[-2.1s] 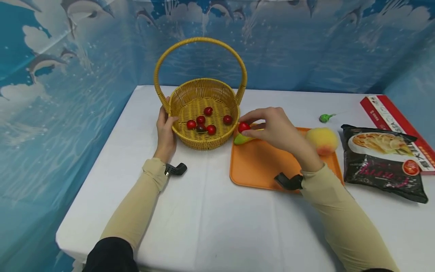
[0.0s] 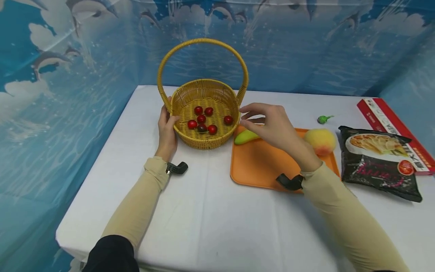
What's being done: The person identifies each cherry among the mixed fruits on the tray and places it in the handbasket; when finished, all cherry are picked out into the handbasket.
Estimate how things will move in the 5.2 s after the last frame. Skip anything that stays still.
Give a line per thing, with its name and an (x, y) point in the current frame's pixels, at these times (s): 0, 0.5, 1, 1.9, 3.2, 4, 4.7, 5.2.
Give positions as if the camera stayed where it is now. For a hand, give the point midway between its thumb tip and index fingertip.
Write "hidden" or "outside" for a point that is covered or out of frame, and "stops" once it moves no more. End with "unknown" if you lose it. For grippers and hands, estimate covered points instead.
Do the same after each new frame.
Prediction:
red cherry with stem: (299, 151) (299, 151) (299, 151) (299, 151) (277, 158) (232, 112) (218, 109) (218, 110)
right hand: (248, 119) (276, 123) (294, 136) (298, 153) (281, 158) (235, 113) (226, 104) (243, 120)

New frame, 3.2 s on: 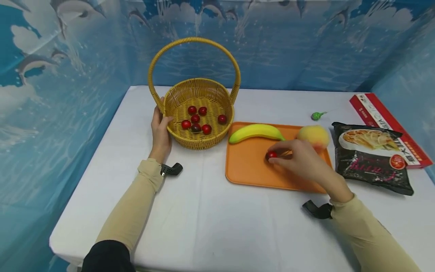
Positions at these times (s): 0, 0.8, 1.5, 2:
red cherry with stem: (271, 156) (224, 112) (211, 109) (211, 110)
right hand: (275, 157) (228, 112) (219, 103) (236, 119)

